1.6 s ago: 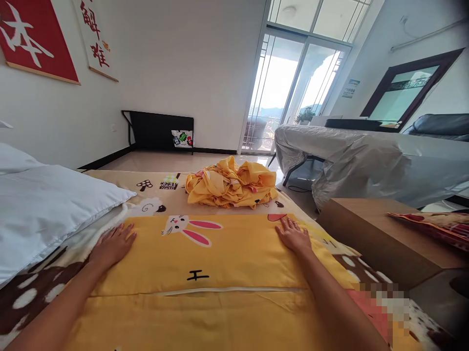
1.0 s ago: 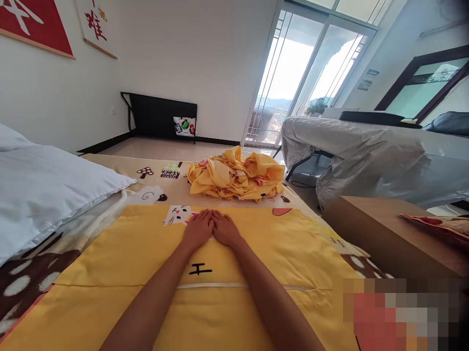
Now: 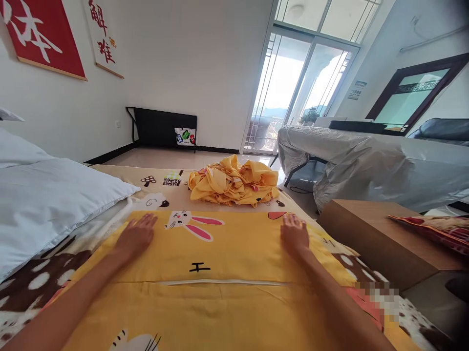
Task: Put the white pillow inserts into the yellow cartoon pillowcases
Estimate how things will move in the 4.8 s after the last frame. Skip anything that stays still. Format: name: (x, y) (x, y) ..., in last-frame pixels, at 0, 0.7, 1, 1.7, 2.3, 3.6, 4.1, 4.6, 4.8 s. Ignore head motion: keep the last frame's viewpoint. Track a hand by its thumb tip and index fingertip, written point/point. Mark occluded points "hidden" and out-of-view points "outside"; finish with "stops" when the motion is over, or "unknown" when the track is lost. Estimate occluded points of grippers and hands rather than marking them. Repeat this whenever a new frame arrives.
left hand: (154, 229)/(159, 219) (162, 224)/(162, 215) (161, 231)/(167, 221) (140, 247)/(145, 233) (205, 299)/(212, 268) outside outside (196, 290)/(209, 270) (225, 261)/(226, 244)
right hand: (279, 225)/(280, 216) (279, 228)/(281, 219) (280, 230)/(278, 219) (286, 250)/(285, 237) (234, 295)/(227, 267) outside/(282, 348) outside/(351, 330) (224, 320)/(222, 317) (221, 294)/(218, 300)

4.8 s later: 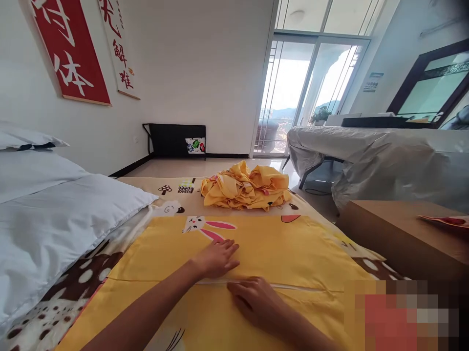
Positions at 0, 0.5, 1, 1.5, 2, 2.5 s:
yellow rabbit-print pillowcase: (216, 297) (225, 296) (223, 302) (221, 301) (226, 303) (232, 304)
left hand: (239, 263)/(240, 248) (240, 281)/(244, 251) (236, 253)/(237, 237) (234, 245)/(234, 237) (229, 252)/(231, 240) (211, 241)/(212, 228)
right hand: (238, 294)/(235, 300) (243, 297)/(239, 298) (242, 319)/(249, 328) (247, 302)/(248, 296) (300, 275)/(283, 246) (273, 265)/(266, 247)

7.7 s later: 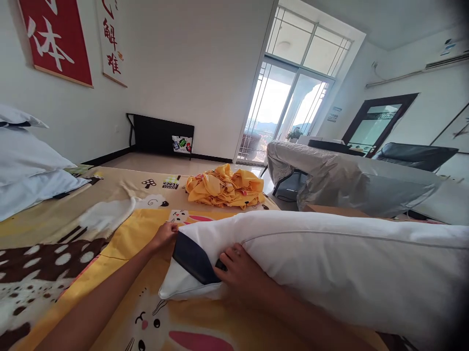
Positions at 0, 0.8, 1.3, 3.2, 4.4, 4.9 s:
yellow rabbit-print pillowcase: (150, 297) (192, 325) (212, 307) (225, 303) (198, 319) (198, 304)
white pillow insert: (330, 268) (343, 253) (301, 230) (292, 241) (281, 238) (282, 224)
left hand: (179, 232)/(171, 235) (174, 240)/(169, 245) (216, 255)/(217, 218) (214, 303)/(225, 300) (195, 224)/(193, 227) (196, 221)/(196, 223)
right hand: (220, 290)/(215, 270) (221, 258)/(211, 246) (232, 232)/(223, 210) (264, 206)/(261, 208) (224, 239)/(218, 242) (207, 238)/(203, 238)

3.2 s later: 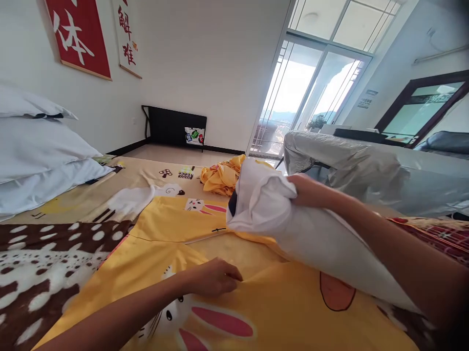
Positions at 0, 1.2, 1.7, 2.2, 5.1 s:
yellow rabbit-print pillowcase: (245, 288) (216, 299) (217, 286) (217, 282) (191, 242)
white pillow insert: (319, 234) (306, 231) (305, 217) (318, 227) hidden
left hand: (234, 286)/(244, 285) (212, 212)/(210, 215) (214, 209)/(213, 211) (186, 221)/(195, 214) (224, 310)/(210, 302)
right hand: (287, 197)/(284, 198) (243, 228)/(236, 230) (224, 226)/(219, 226) (235, 218)/(229, 217) unknown

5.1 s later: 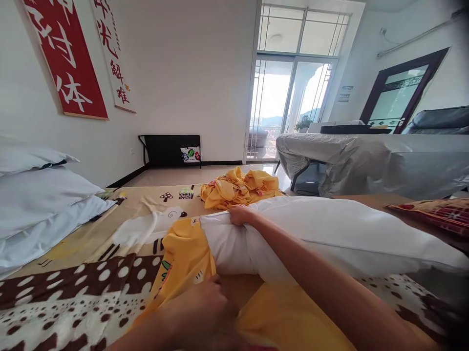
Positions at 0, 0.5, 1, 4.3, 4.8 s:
yellow rabbit-print pillowcase: (194, 268) (220, 315) (231, 319) (229, 287) (222, 328)
white pillow insert: hidden (317, 253) hidden (355, 260) (338, 273)
left hand: (237, 340)/(222, 334) (206, 265)/(194, 269) (216, 269)/(214, 269) (197, 212)/(195, 217) (208, 284)/(215, 280)

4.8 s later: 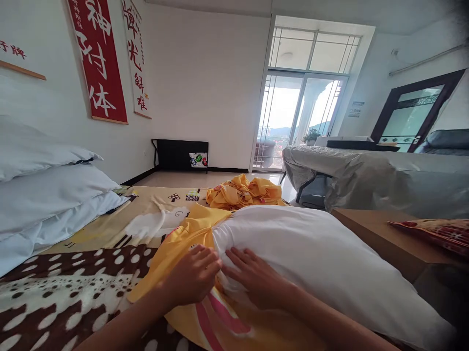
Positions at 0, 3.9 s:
yellow rabbit-print pillowcase: (220, 307) (234, 293)
white pillow insert: (319, 263) (330, 275)
left hand: (211, 270)/(217, 268) (178, 287)/(175, 299)
right hand: (247, 292)/(223, 268) (195, 252)/(202, 258)

